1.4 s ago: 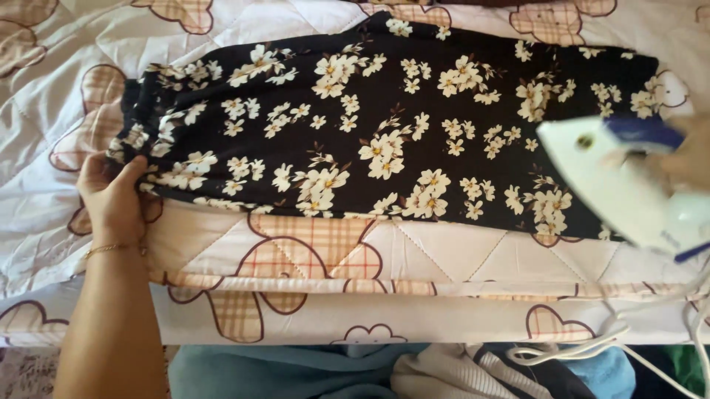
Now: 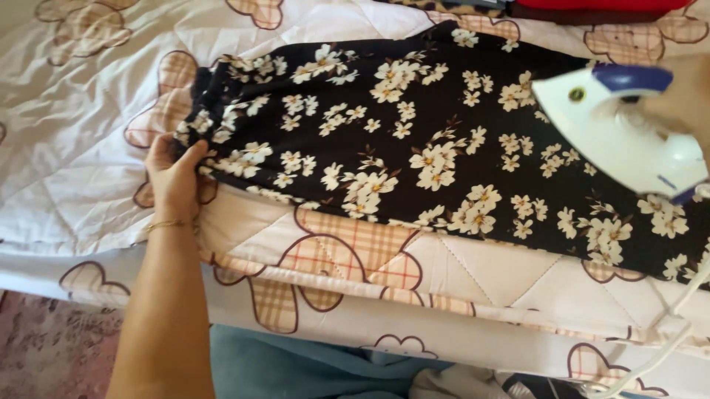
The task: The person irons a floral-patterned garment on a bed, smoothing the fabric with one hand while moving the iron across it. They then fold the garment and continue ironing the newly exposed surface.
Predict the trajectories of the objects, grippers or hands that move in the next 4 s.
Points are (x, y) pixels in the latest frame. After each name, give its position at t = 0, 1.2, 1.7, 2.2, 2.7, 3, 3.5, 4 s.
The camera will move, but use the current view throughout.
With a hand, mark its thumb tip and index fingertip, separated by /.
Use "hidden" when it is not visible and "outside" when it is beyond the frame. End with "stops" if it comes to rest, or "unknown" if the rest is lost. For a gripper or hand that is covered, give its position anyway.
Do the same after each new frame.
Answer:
white and purple steam iron: (621, 129) (471, 76) (449, 111) (313, 133) (463, 177) (654, 219) (549, 206) (300, 159)
right hand: (631, 102)/(642, 83) (493, 47)/(493, 17) (460, 89)/(454, 75) (318, 116)/(297, 98) (468, 169)/(467, 147) (594, 203)/(618, 180) (549, 197)/(569, 171) (291, 146)/(299, 130)

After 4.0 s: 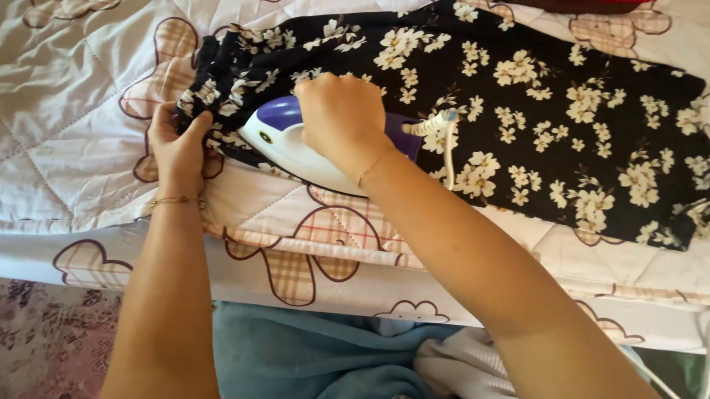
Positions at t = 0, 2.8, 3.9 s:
white and purple steam iron: (322, 144) outside outside
left hand: (208, 114)/(193, 105) (273, 150)/(284, 134) (281, 174)/(287, 139)
right hand: (311, 131)/(319, 115) outside (687, 248)/(683, 234)

